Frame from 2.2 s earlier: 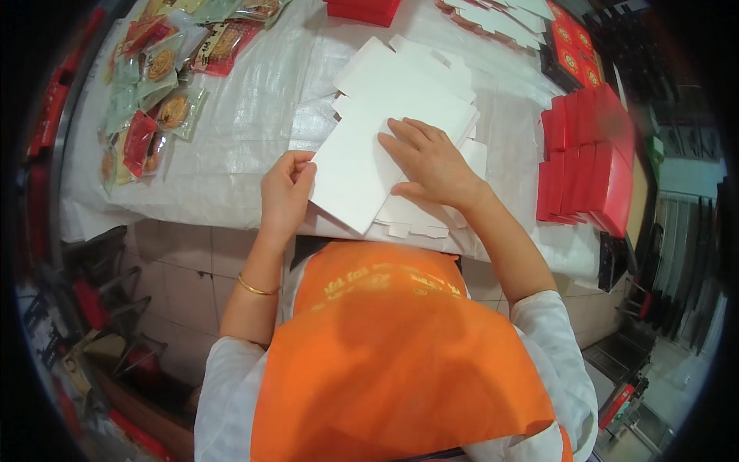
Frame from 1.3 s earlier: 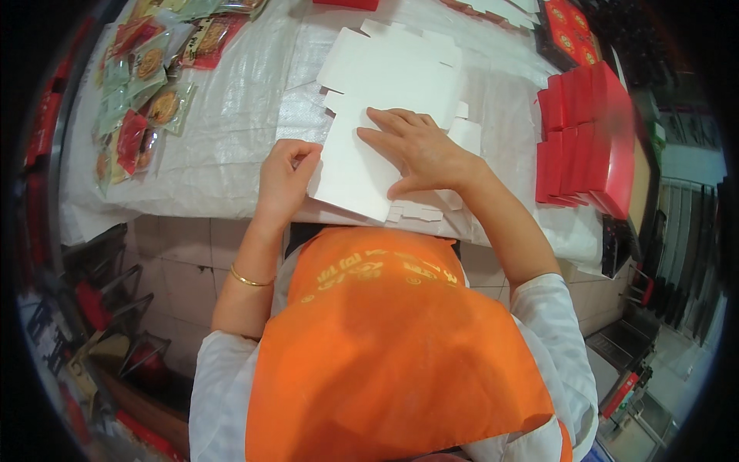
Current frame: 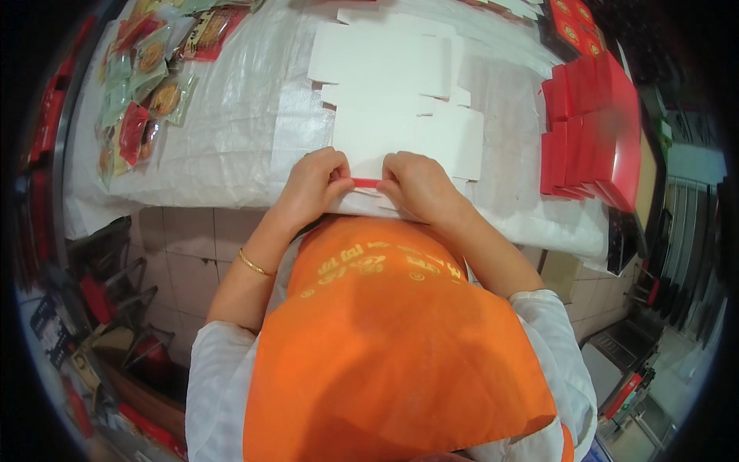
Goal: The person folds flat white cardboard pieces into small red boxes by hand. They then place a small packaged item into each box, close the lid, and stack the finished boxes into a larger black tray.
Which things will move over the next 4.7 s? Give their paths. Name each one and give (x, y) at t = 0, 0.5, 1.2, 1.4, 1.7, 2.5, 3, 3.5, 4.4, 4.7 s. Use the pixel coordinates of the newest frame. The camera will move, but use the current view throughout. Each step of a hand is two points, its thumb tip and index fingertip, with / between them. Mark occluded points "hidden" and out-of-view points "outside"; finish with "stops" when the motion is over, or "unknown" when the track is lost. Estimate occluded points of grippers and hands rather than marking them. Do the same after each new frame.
red and white folding cardboard box: (379, 102) (380, 92) (385, 101) (383, 99) (380, 100) (381, 105) (379, 72) (426, 144) (375, 186) (368, 186)
left hand: (349, 183)/(341, 177) (348, 179)/(324, 168) (318, 108)/(305, 87) (322, 105)/(308, 80) (328, 109)/(309, 82) (333, 114)/(315, 84) (299, 118)/(304, 77) (377, 189)/(387, 156) (339, 183)/(337, 181) (348, 183)/(344, 155)
right hand: (384, 186)/(394, 181) (386, 181)/(395, 170) (436, 137)/(434, 124) (454, 73)/(456, 51) (421, 38)/(415, 22) (402, 32)/(402, 28) outside (455, 67)/(445, 55) (418, 187)/(411, 171) (407, 177)/(385, 151)

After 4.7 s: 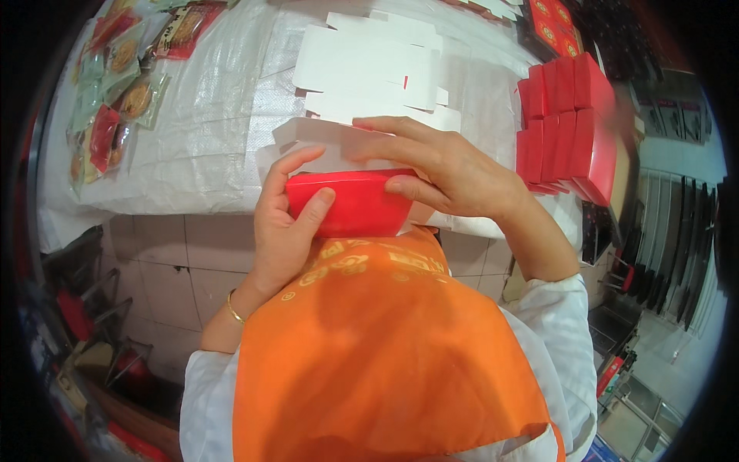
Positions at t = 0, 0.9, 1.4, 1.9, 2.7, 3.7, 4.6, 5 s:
red and white folding cardboard box: (349, 191) (336, 196) (336, 196) (335, 199) (325, 196) (321, 193) (337, 194) (336, 177)
left hand: (328, 188)/(323, 159) (316, 190)/(314, 171) (315, 192)/(308, 169) (294, 194)/(305, 175) (276, 185)/(290, 171) (274, 183)/(286, 167) (291, 174)/(294, 161) (278, 128)/(277, 114)
right hand: (390, 181)/(367, 154) (349, 151)/(333, 145) (356, 157)/(330, 150) (357, 166)/(327, 157) (349, 161)/(314, 157) (366, 177)/(315, 161) (372, 181)/(332, 168) (364, 148)/(324, 119)

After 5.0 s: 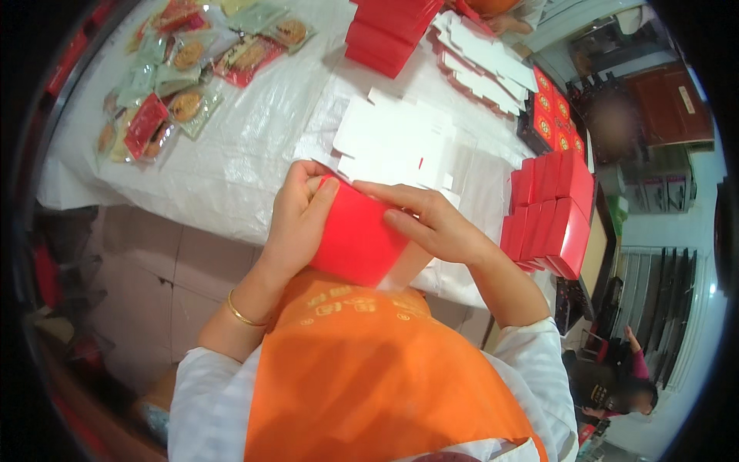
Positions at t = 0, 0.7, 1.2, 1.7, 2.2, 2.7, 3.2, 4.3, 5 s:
red and white folding cardboard box: (361, 233) (385, 213) (400, 204) (388, 231) (389, 249) (387, 258) (397, 264) (404, 272) (392, 259)
left hand: (324, 183)/(322, 170) (338, 194)/(333, 155) (354, 143)/(366, 151) (350, 170)/(359, 184) (351, 183)/(359, 196) (354, 191)/(364, 191) (371, 191)/(378, 192) (376, 203)/(390, 202) (398, 193)/(400, 183)
right hand: (388, 215)/(362, 185) (427, 195)/(424, 153) (450, 158)/(435, 156) (438, 180)/(435, 165) (443, 196)/(430, 200) (436, 204)/(415, 206) (450, 214)/(431, 211) (458, 230)/(431, 221) (424, 221)/(407, 205)

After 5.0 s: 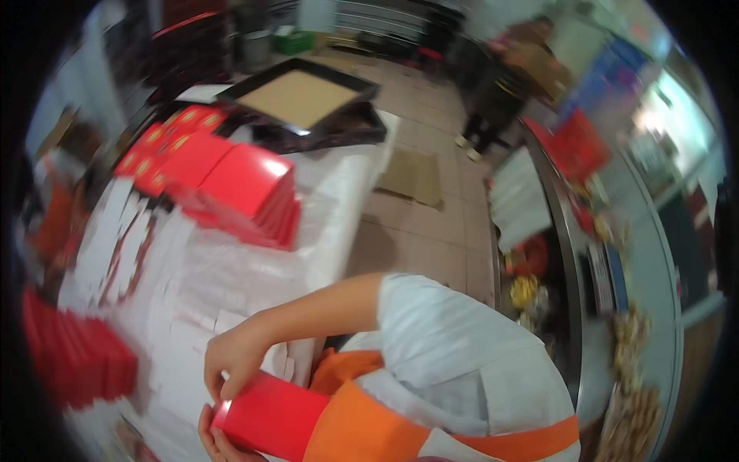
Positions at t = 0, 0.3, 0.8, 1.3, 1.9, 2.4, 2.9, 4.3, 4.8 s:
red and white folding cardboard box: (270, 416) (277, 403) (286, 410) (291, 420) (297, 415) (211, 378) (217, 453) outside outside
red mooncake packet: outside outside outside outside outside outside outside (184, 456) outside
left hand: (212, 423)/(207, 405) (218, 400)/(216, 379) (223, 414)/(220, 387) (231, 430)/(232, 404) (237, 414)/(231, 395) (216, 448)/(203, 430) (238, 461)/outside outside outside
right hand: (229, 399)/(222, 403) (236, 387)/(228, 389) (246, 391)/(236, 397) (257, 406)/(246, 410) (269, 395)/(252, 398) (204, 338)/(190, 335) (211, 420)/(184, 389) (186, 459)/(171, 460) outside

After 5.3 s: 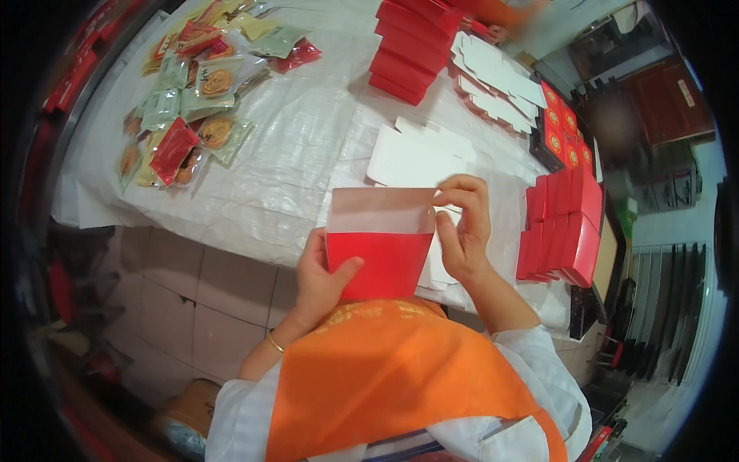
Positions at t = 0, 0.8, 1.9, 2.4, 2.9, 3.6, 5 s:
red and white folding cardboard box: (379, 252) (414, 268) (437, 281) (439, 282) (447, 294) (442, 289) (430, 284)
left hand: (359, 257)/(343, 234) (378, 244)/(385, 241) (413, 268)/(404, 263) (408, 263)/(411, 246) (412, 278)/(422, 260) (411, 272)/(422, 258) (405, 271)/(409, 255)
right hand: (433, 216)/(430, 199) (458, 246)/(455, 247) (479, 270)/(471, 259) (471, 273)/(465, 253) (478, 286)/(473, 265) (479, 284)/(465, 269) (470, 279)/(436, 259)

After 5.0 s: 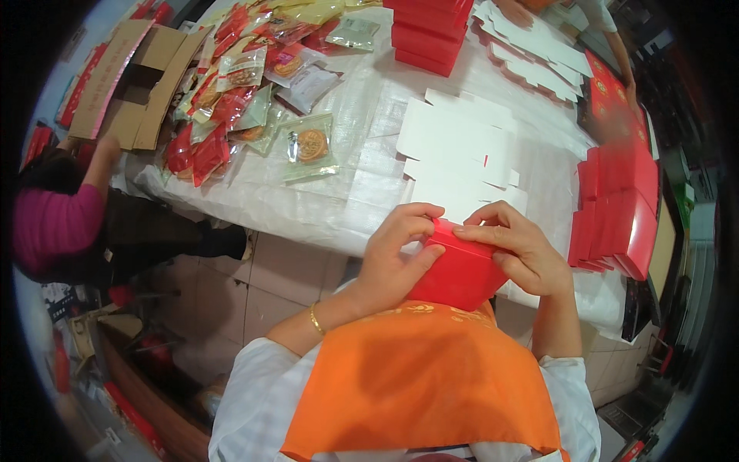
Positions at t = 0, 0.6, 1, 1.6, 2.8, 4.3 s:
red and white folding cardboard box: (460, 266) (453, 268) (451, 269) (468, 266) (578, 250) (656, 173)
left hand: (434, 251)/(436, 232) (425, 256)/(418, 238) (420, 261)/(413, 239) (434, 253)/(437, 228) (541, 210)/(526, 153) (387, 189)/(391, 169)
right hand: (505, 262)/(466, 237) (477, 249)/(446, 238) (474, 250)/(442, 241) (499, 236)/(471, 225) (558, 252)/(588, 211) (529, 190)/(527, 173)

